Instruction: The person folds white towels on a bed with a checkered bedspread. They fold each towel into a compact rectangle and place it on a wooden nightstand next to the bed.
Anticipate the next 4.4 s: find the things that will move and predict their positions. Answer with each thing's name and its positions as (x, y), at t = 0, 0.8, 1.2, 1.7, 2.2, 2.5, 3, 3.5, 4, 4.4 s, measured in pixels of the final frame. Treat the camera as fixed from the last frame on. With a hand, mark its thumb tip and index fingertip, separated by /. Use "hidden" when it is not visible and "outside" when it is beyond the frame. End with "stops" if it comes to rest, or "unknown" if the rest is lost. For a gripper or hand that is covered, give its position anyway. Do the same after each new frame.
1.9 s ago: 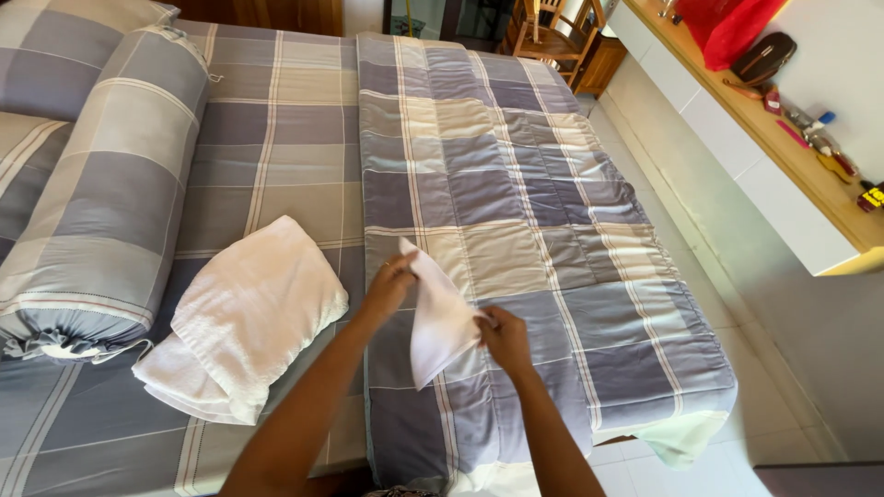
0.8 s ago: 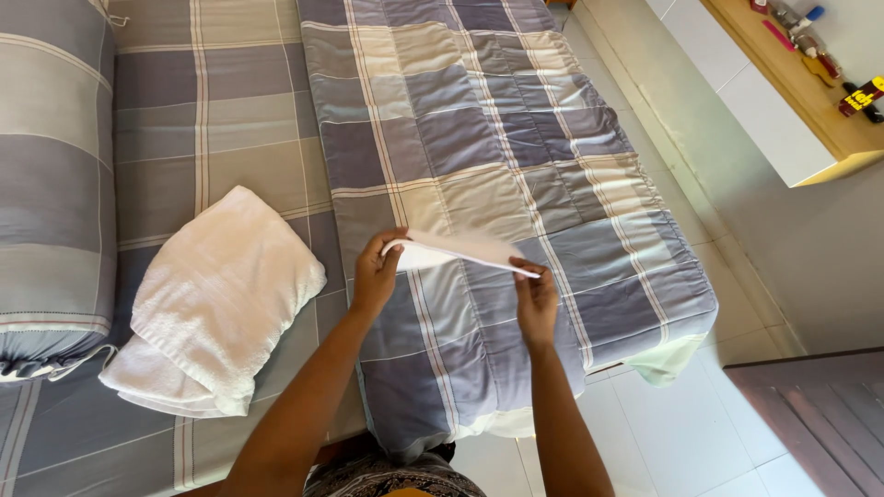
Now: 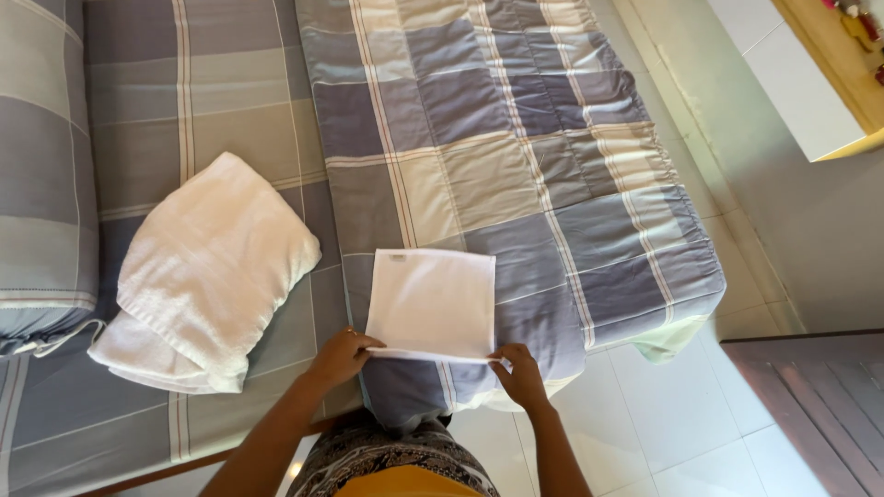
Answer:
left hand: (369, 353)/(382, 344) (379, 303)/(374, 304) (378, 306)/(368, 299) (414, 337)/(413, 303) (384, 303)/(369, 271) (378, 280)/(373, 259) (375, 291)/(384, 288) (375, 301)/(385, 296) (377, 307)/(386, 301) (421, 309)/(427, 285)
right hand: (493, 361)/(493, 354) (489, 314)/(493, 316) (484, 312)/(493, 313) (422, 335)/(428, 305) (481, 312)/(502, 289) (481, 286)/(495, 264) (496, 303)/(491, 298) (494, 314)/(487, 308) (494, 318)/(488, 313) (429, 309)/(438, 281)

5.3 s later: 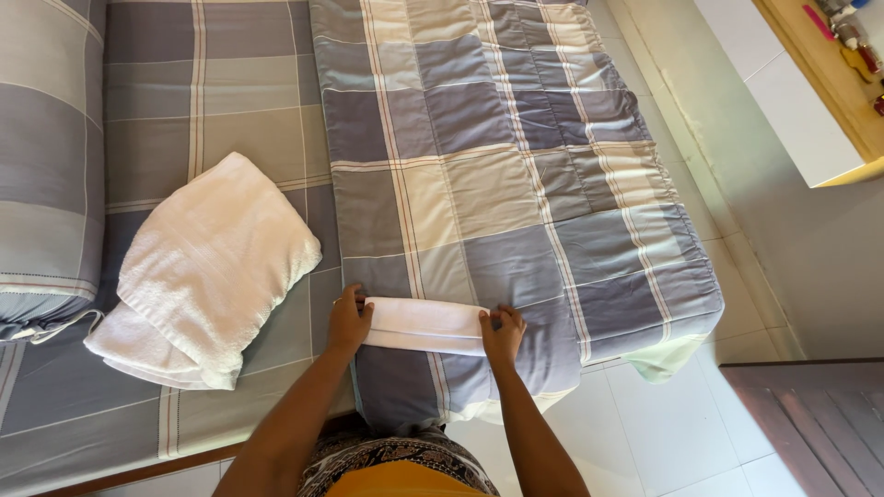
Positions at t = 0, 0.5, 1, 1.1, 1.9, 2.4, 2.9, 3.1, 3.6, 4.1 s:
small white square towel: (425, 326) (426, 329) (424, 326) (427, 313) (412, 319) (374, 332) (263, 404) (197, 454) (218, 447) (372, 357)
left hand: (371, 305)/(360, 286) (370, 310)/(364, 296) (373, 309)/(370, 296) (371, 298)/(372, 286) (367, 319)/(338, 298) (310, 344)/(286, 331) (180, 460)/(161, 460) outside outside (299, 385)/(290, 368)
right hand: (482, 312)/(491, 315) (481, 313)/(493, 312) (477, 320)/(484, 315) (481, 314)/(486, 306) (460, 314)/(468, 316) (429, 317)/(434, 310) (318, 355)/(321, 341) (261, 390)/(264, 371) (275, 390)/(275, 369) (433, 328)/(432, 316)

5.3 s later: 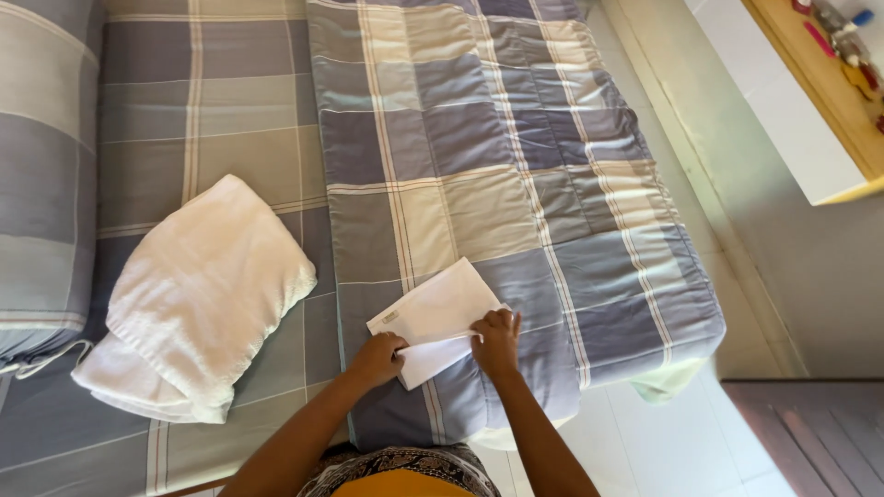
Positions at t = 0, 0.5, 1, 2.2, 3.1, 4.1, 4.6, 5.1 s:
small white square towel: (438, 320) (470, 332) (490, 338) (493, 317) (499, 343) stops
left hand: (403, 359)/(407, 346) (466, 347)/(467, 342) (479, 330)/(473, 323) (491, 289)/(490, 280) (484, 312)/(503, 307) (458, 297)/(467, 291) (454, 296)/(462, 292) (499, 322)/(497, 310)
right hand: (476, 336)/(472, 329) (530, 390)/(526, 386) (545, 379)/(543, 376) (546, 353)/(553, 348) (551, 345)/(552, 332) (565, 366)/(563, 360) (567, 368)/(565, 362) (536, 344)/(543, 341)

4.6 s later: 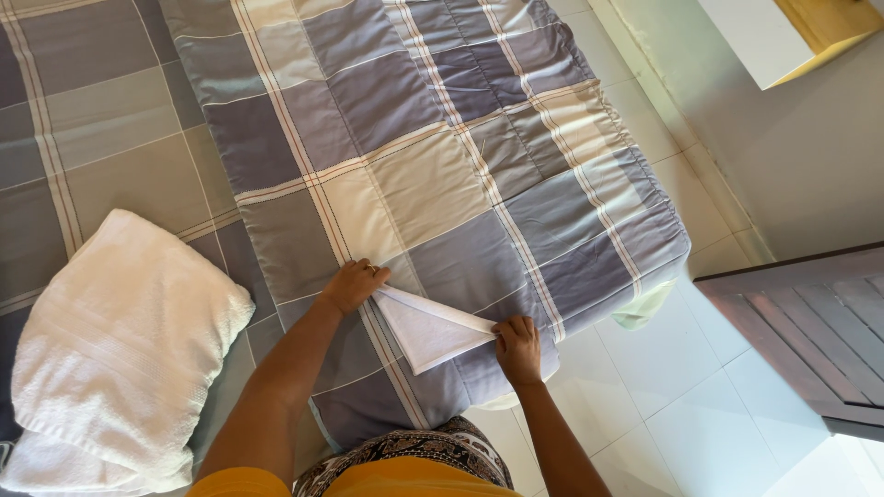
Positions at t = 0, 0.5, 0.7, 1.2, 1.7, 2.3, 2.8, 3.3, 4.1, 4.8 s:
small white square towel: (428, 329) (431, 327) (431, 328) (433, 328) (429, 327) (431, 328) (439, 311) (433, 316) (432, 316) (425, 290)
left hand: (374, 283)/(381, 276) (426, 300)/(422, 287) (421, 302)/(417, 285) (409, 306)/(405, 297) (394, 300)/(397, 293) (396, 294)/(403, 295) (399, 278)/(404, 274) (389, 294)/(394, 284) (400, 299)/(409, 284) (399, 304)/(393, 292)
right hand: (499, 335)/(495, 330) (465, 317)/(473, 311) (463, 319)/(469, 305) (466, 323)/(475, 318) (470, 326)/(475, 317) (480, 325)/(474, 316) (486, 309)/(487, 301) (484, 310)/(488, 304) (472, 315)/(474, 298) (466, 318)/(467, 311)

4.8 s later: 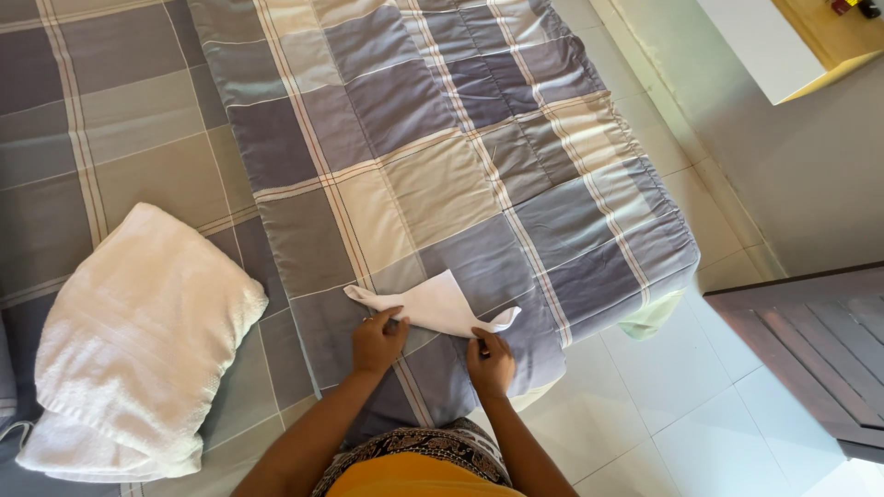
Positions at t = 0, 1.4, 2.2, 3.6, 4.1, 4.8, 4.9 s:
small white square towel: (434, 306) (456, 309) (458, 318) (432, 309) stops
left hand: (407, 320)/(401, 308) (439, 309)/(450, 305) (451, 324)/(461, 309) (417, 329)/(412, 307) (418, 331)/(414, 305) stops
right hand: (474, 337)/(475, 329) (476, 327)/(486, 326) (474, 329)/(484, 327) (430, 328)/(427, 312) (426, 334)/(431, 324) (424, 328)/(422, 319) (422, 344)/(421, 322)

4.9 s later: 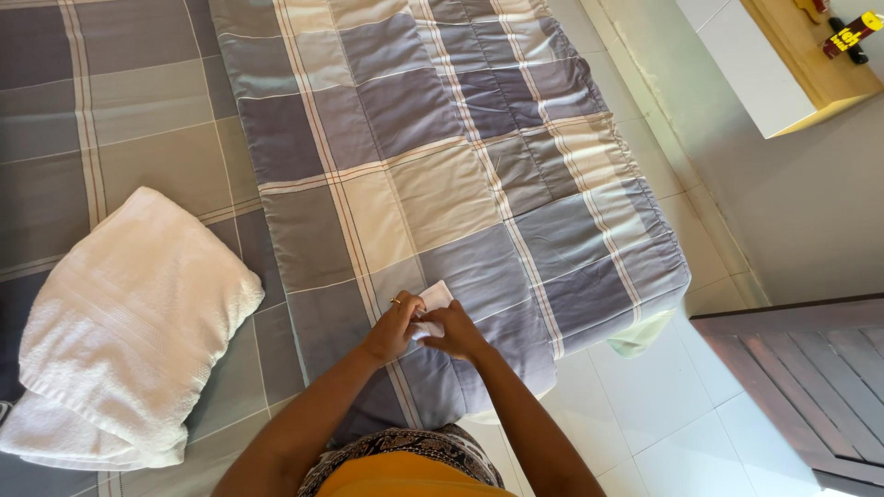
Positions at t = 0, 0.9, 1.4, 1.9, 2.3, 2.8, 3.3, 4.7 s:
small white square towel: (432, 309) (436, 316) (433, 318) (438, 323) (436, 326) (431, 328) (428, 328) (317, 323)
left hand: (418, 328)/(422, 308) (419, 327)/(417, 311) (410, 334)/(412, 317) (413, 338)/(431, 314) (413, 342)/(427, 316) (416, 349)/(423, 327) (413, 349)/(420, 335) (285, 339)/(307, 309)
right hand: (423, 343)/(422, 321) (467, 318)/(465, 318) (443, 329)/(442, 314) (438, 333)/(442, 325) (434, 354)/(437, 332) (430, 359)/(432, 343) (430, 359)/(432, 331) (329, 331)/(340, 302)

